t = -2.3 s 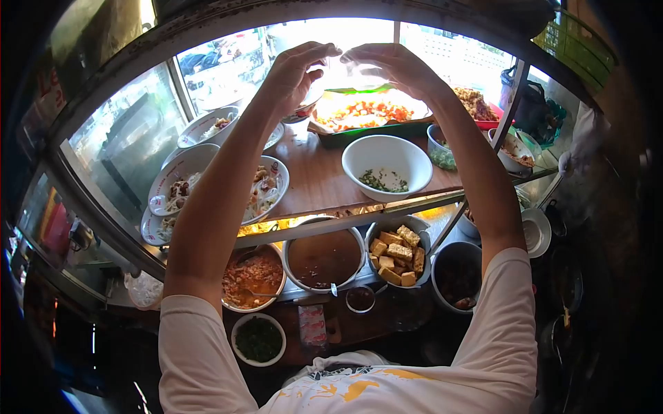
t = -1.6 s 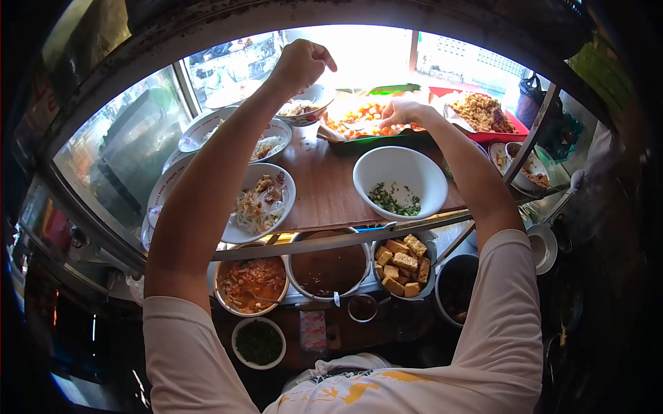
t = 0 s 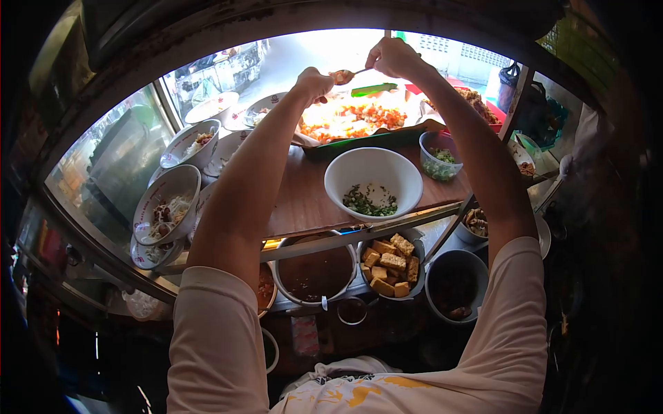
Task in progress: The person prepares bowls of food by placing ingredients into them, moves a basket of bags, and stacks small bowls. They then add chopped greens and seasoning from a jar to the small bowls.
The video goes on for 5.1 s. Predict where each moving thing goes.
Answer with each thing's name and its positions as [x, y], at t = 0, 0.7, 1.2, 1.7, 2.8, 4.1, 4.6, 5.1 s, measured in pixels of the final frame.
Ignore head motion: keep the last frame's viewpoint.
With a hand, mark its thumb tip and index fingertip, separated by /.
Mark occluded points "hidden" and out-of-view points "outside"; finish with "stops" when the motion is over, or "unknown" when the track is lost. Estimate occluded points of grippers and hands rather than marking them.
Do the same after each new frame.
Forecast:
small clear plastic bag: [331, 91] [265, 259] [229, 392] [231, 394] [230, 397] [337, 337] [332, 330] [311, 346]
small metal condiment spoon: [371, 302] [371, 302] [371, 302] [371, 302] [371, 302] [370, 309] [371, 312] [352, 312]

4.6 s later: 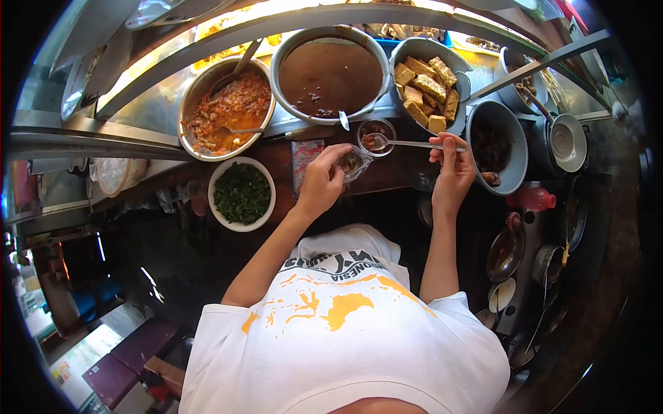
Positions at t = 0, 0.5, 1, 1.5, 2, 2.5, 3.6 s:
small clear plastic bag: [352, 164] [330, 188] [120, 216] [102, 161] hidden hidden hidden
small metal condiment spoon: [412, 144] [380, 141] [370, 161] stops
round basket of plastic bags: [119, 174] [119, 174] [119, 174] [119, 174] [121, 155] [116, 260] hidden
left hand: [337, 170]/[350, 149] [308, 196]/[326, 168] [110, 224]/[106, 204] [92, 166]/[89, 155] [112, 187]/[116, 185] [107, 292]/[116, 290] outside
right hand: [449, 138]/[440, 135] [399, 147]/[394, 141] [373, 162]/[374, 148] [279, 216]/[275, 205] [198, 233]/[190, 227] [144, 276]/[120, 268] unknown

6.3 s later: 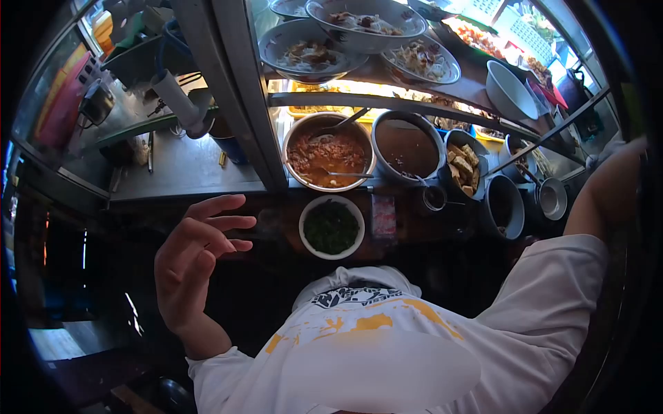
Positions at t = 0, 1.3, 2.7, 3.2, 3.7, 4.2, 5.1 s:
large white bowl with a few chopped greens: [511, 91] [430, 196] [339, 231] stops
left hand: [209, 256]/[230, 246] [378, 177]/[380, 174] [172, 191]/[172, 179] [102, 148]/[107, 134] [61, 73]/[70, 70] outside outside

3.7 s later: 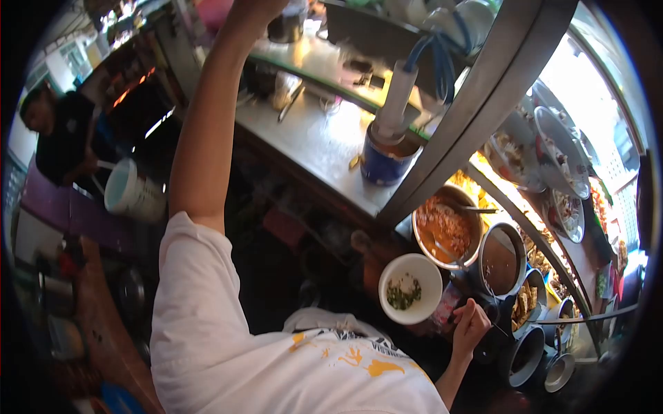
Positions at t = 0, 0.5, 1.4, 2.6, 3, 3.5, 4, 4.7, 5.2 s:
small white bowl: hidden hidden outside [436, 291] [569, 323] [589, 221] stops
small white bowl: hidden hidden outside [448, 291] [580, 330] [601, 251] [598, 243] stops
left hand: outside outside outside [449, 278]/[469, 253] [553, 350]/[594, 303] [595, 249]/[593, 223] [594, 263]/[606, 246] [562, 328]/[582, 313] [456, 327]/[464, 304]
right hand: [471, 300]/[461, 313] [455, 293]/[439, 308] [449, 289]/[434, 305] [461, 287]/[477, 265] [582, 318]/[584, 315] [604, 255]/[603, 256] [608, 281]/[607, 281] [612, 275]/[611, 277] [602, 292]/[604, 290]

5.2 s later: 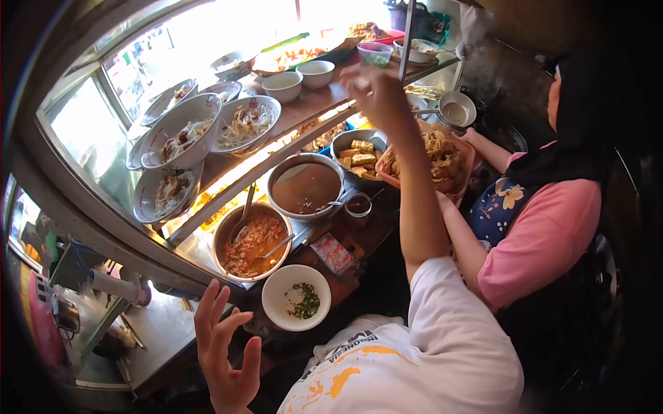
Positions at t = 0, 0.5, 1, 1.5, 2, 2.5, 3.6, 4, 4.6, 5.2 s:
small white bowl: hidden hidden hidden hidden hidden hidden [50, 148] [51, 159] [27, 205] hidden
small white bowl: hidden hidden hidden hidden hidden hidden [55, 145] [55, 153] [28, 200] [32, 294]
stack of three small white bowls: hidden hidden hidden hidden hidden hidden [64, 138] [63, 142] [31, 186] [29, 279]
left hand: [259, 337]/[248, 318] [238, 388]/[230, 367] [200, 404]/[191, 393] [31, 296]/[35, 289] [81, 140]/[79, 141] [86, 139]/[85, 135] [50, 135]/[53, 133] [46, 143]/[52, 142] unknown
right hand: [346, 82]/[347, 77] [342, 247]/[339, 238] [330, 271]/[326, 260] [221, 311]/[215, 300] [266, 298]/[264, 290] [262, 291]/[261, 286] [261, 288]/[260, 282] [251, 292]/[250, 287] [242, 304]/[239, 297] [145, 358]/[134, 350]

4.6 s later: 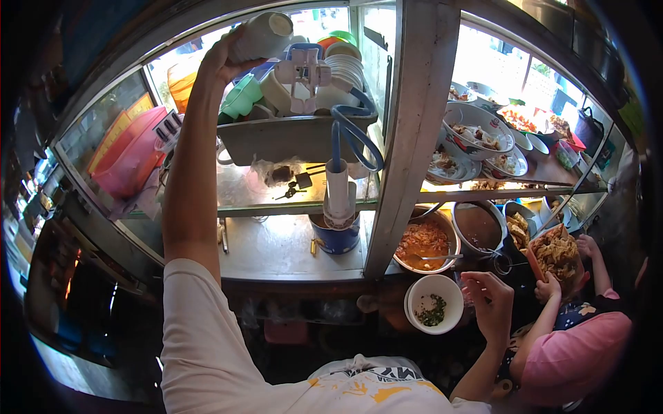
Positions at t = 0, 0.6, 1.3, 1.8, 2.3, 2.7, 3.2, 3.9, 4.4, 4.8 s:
small white bowl: [245, 45] [184, 117] [310, 330] [398, 346] [473, 284] [549, 206] [549, 150] stops
small white bowl: [252, 41] [188, 112] [320, 345] [395, 362] [461, 301] [498, 265] [490, 256] [510, 247] [530, 229] [575, 160]
stack of three small white bowls: [267, 34] [202, 97] [334, 374] [388, 387] [451, 324] [490, 293] [487, 278] [508, 271] [519, 257] [523, 256]
left hand: [242, 25]/[249, 29] [166, 109]/[177, 93] [283, 368]/[293, 323] [353, 370]/[360, 340] [440, 295]/[447, 285] [484, 258]/[493, 254] [485, 251]/[477, 248] [506, 242]/[499, 243] [515, 224]/[514, 230] [522, 229]/[522, 239]
right hand: [470, 280]/[467, 274] [350, 279]/[342, 264] [356, 399]/[349, 303] [411, 409]/[439, 333] [505, 305]/[501, 300] [560, 224]/[560, 219] [552, 156]/[552, 153] [553, 158]/[552, 152] [550, 240]/[548, 233] [578, 173]/[577, 172]

